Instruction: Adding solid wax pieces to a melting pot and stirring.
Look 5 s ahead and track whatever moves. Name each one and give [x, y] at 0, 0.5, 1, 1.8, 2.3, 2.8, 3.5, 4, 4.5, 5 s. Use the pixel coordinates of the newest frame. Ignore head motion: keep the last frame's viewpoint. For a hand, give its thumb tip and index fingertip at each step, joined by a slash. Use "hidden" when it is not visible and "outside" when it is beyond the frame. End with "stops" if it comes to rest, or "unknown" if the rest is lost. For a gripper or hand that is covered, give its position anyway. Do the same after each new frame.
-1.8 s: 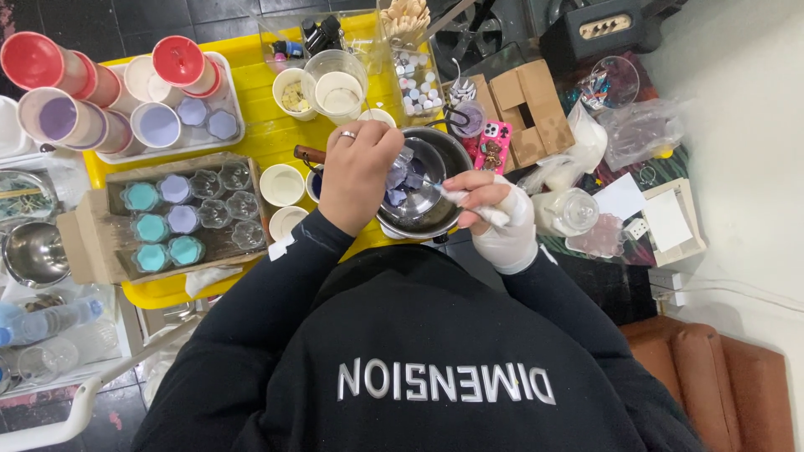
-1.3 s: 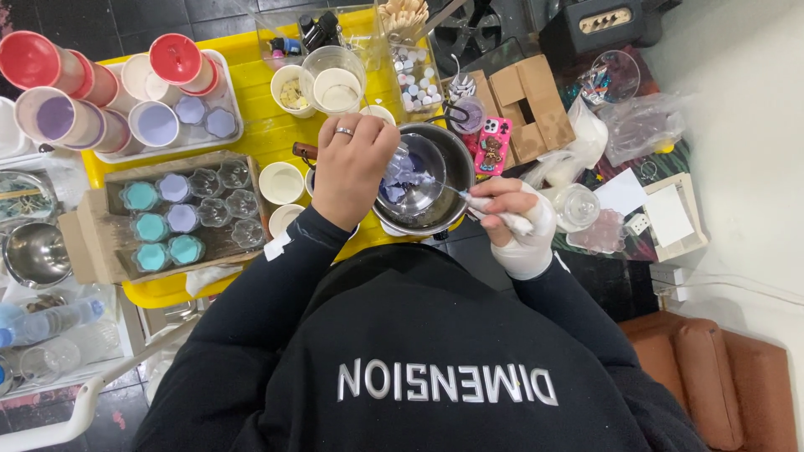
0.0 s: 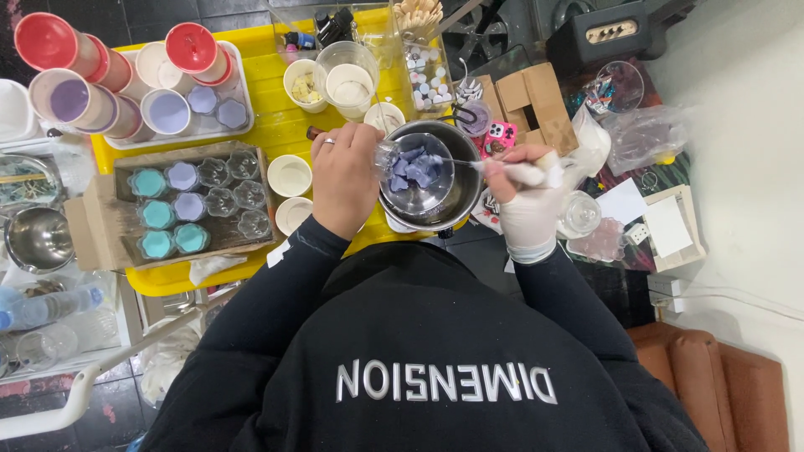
clear fluted shot glass: [386, 157] [384, 156] [385, 156] [387, 160] [399, 160] [397, 161] [400, 156] [405, 152] stops
metal scraping tool with white wrapped handle: [495, 169] [493, 175] [492, 180] [502, 171] [480, 200] [455, 212] [433, 203] [431, 204] [430, 203] [446, 209]
left hand: [368, 161]/[379, 138] [366, 159]/[378, 138] [369, 159]/[379, 138] [397, 168]/[390, 139] [407, 185]/[399, 135] [366, 116]/[405, 134] [382, 95]/[409, 146] [398, 91]/[403, 145] [408, 92]/[403, 142] [411, 94]/[394, 142]
right hand: [490, 167]/[514, 157] [497, 181]/[516, 170] [499, 188]/[514, 175] [524, 176]/[524, 179] [471, 219]/[497, 201] [437, 241]/[462, 220] [428, 234]/[444, 225] [431, 245]/[447, 233] [423, 229]/[441, 220] [440, 246]/[456, 228]

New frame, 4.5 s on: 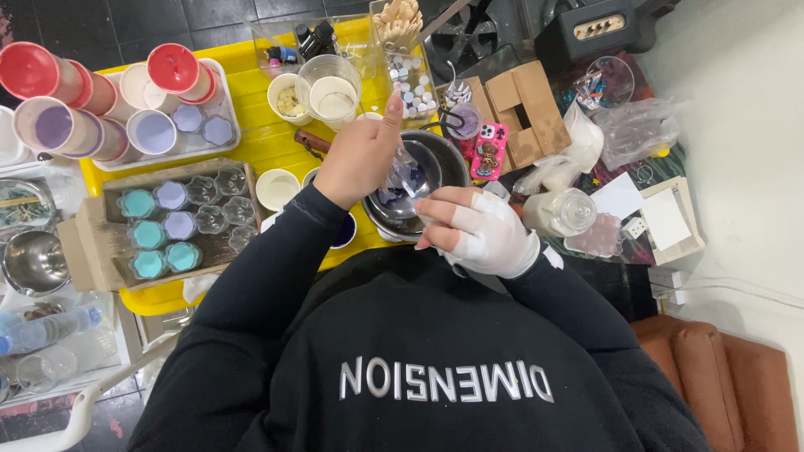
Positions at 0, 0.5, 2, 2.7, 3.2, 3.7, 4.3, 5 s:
clear fluted shot glass: [402, 163] [398, 161] [394, 151] [402, 150] [400, 151] [395, 150] [390, 146] [388, 144]
metal scraping tool with white wrapped handle: [421, 211] [437, 215] [427, 205] [430, 204] [432, 205] [432, 212] [438, 210] [441, 216]
left hand: [395, 102]/[393, 150] [399, 104]/[385, 151] [374, 94]/[400, 127] [383, 97]/[407, 124] [391, 105]/[408, 123] [386, 104]/[403, 122] [370, 96]/[392, 114] [360, 95]/[381, 108]
right hand: [416, 237]/[432, 227] [433, 252]/[447, 235] [416, 225]/[433, 219] [420, 226]/[437, 218] [425, 225]/[440, 215] [426, 239]/[438, 222] [425, 227]/[444, 220] [429, 235]/[449, 225]

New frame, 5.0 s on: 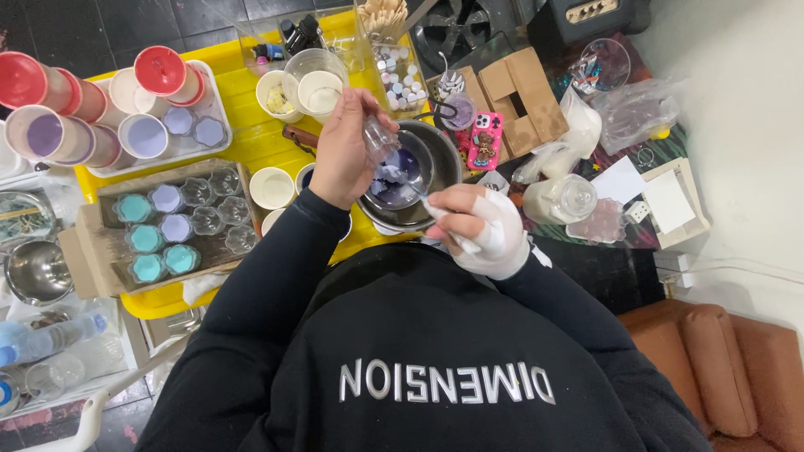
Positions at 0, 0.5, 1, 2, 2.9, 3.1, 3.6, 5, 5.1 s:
clear fluted shot glass: [379, 139] [382, 142] [383, 141] [381, 145] [385, 142] [385, 143] [380, 142] [388, 167] [388, 167]
metal scraping tool with white wrapped handle: [435, 211] [419, 198] [422, 195] [419, 204] [440, 210] [435, 215] [450, 213] [422, 216] [420, 218]
left hand: [348, 91]/[370, 104] [344, 91]/[375, 102] [348, 93]/[378, 104] [369, 102]/[381, 104] [363, 97]/[386, 106] [362, 98]/[385, 107] [351, 97]/[378, 106] [377, 123]/[398, 156] [378, 123]/[398, 156]
right hand: [423, 230]/[442, 219] [409, 216]/[420, 207] [411, 213]/[424, 203] [406, 224]/[423, 217] [430, 231]/[448, 223] [424, 239]/[439, 226] [438, 226]/[456, 219] [412, 241]/[431, 232] [410, 246]/[424, 234]

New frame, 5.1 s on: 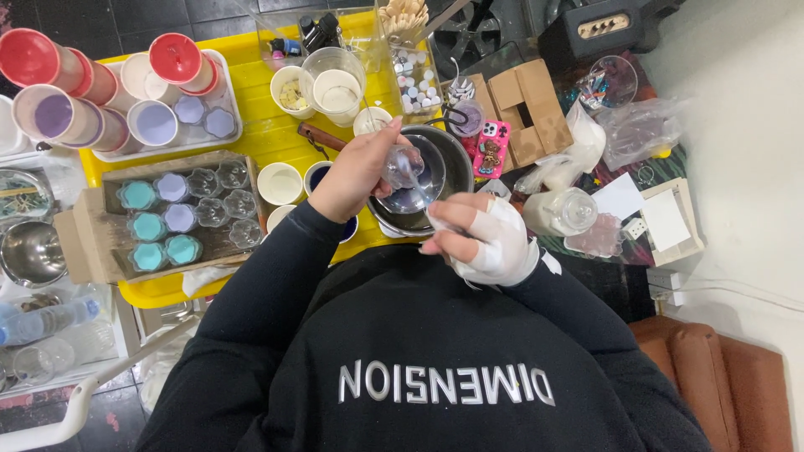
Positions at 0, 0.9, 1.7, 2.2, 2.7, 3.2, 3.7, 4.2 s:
clear fluted shot glass: [401, 166] [402, 157] [396, 151] [359, 151] [287, 252] [204, 237] [203, 240] [223, 244]
metal scraping tool with white wrapped handle: [433, 218] [444, 213] [449, 201] [446, 206] [446, 198] [434, 202] [445, 200] [438, 196]
left hand: [394, 121]/[412, 155] [406, 121]/[409, 147] [394, 116]/[404, 138] [322, 127]/[358, 135] [309, 271]/[299, 232] [223, 244]/[184, 228] [218, 254]/[188, 235] [230, 254]/[196, 248]
right hand: [421, 246]/[438, 234] [436, 242]/[452, 228] [442, 224]/[461, 214] [432, 219]/[444, 207] [430, 205]/[438, 193] [422, 206]/[429, 198] [434, 204]/[441, 196] [426, 198]/[433, 190]

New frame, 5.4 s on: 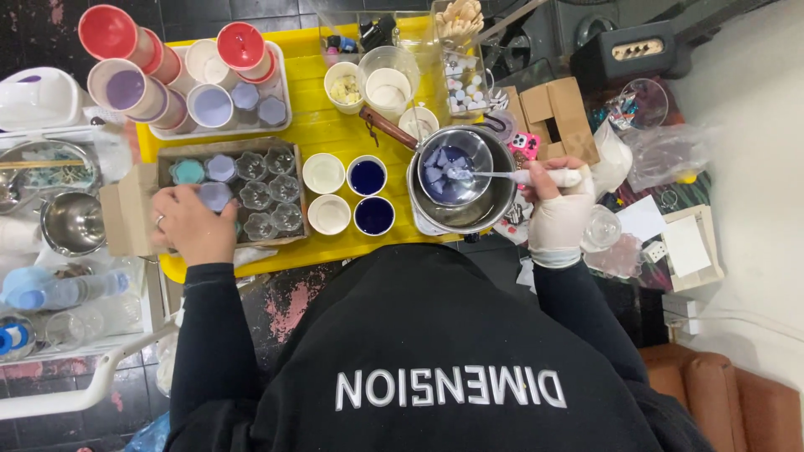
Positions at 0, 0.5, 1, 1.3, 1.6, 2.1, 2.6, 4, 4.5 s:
fluted shot glass with lavender wax: [214, 196] [212, 196] [316, 202] [396, 187] [426, 182] [431, 186] [435, 190] [437, 173] [433, 173]
metal scraping tool with white wrapped handle: [523, 177] [514, 183] [514, 181] [524, 168] [513, 192] [505, 209] [506, 192] [502, 157] [502, 163]
left hand: [235, 206]/[196, 190] [240, 203]/[190, 193] [337, 209]/[308, 184] [412, 209]/[399, 167] [447, 200]/[433, 166] [443, 198]/[442, 170] [450, 200]/[447, 174] [439, 180]/[447, 155] [442, 181]/[444, 155]
right hand: [536, 168]/[551, 163] [521, 190]/[540, 183] [523, 181]/[540, 175] [558, 165]/[558, 160] [541, 211]/[543, 196] [508, 230]/[522, 216] [499, 210]/[515, 192] [519, 149]/[524, 144] [527, 151]/[528, 150]

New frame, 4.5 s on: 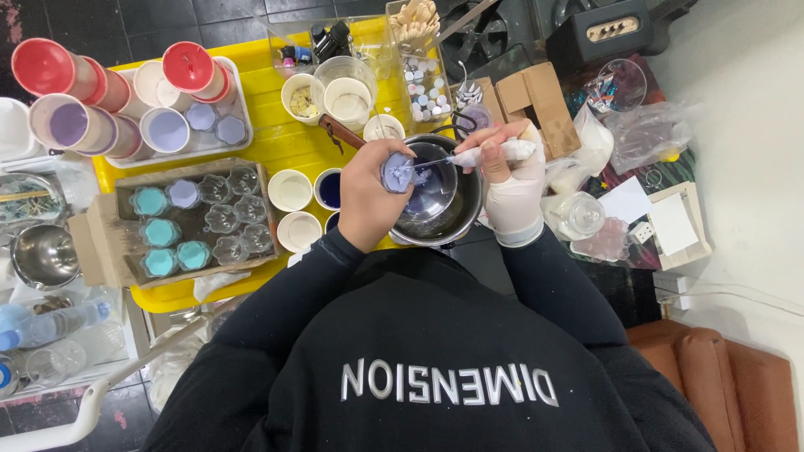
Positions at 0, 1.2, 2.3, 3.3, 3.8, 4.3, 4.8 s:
metal scraping tool with white wrapped handle: [465, 158] [462, 178] [495, 175] [475, 199] [472, 200] [471, 186] [477, 162]
left hand: [409, 180]/[407, 154] [410, 176]/[416, 157] [398, 159]/[411, 132] [411, 174]/[408, 152] [411, 173]/[410, 155] [417, 182]/[415, 163] [409, 173]/[413, 148]
right hand: [487, 144]/[491, 142] [440, 181]/[457, 173] [526, 177]/[524, 163] [471, 228]/[491, 208] [462, 226]/[482, 206] [472, 207]/[487, 190] [504, 157]/[505, 151]

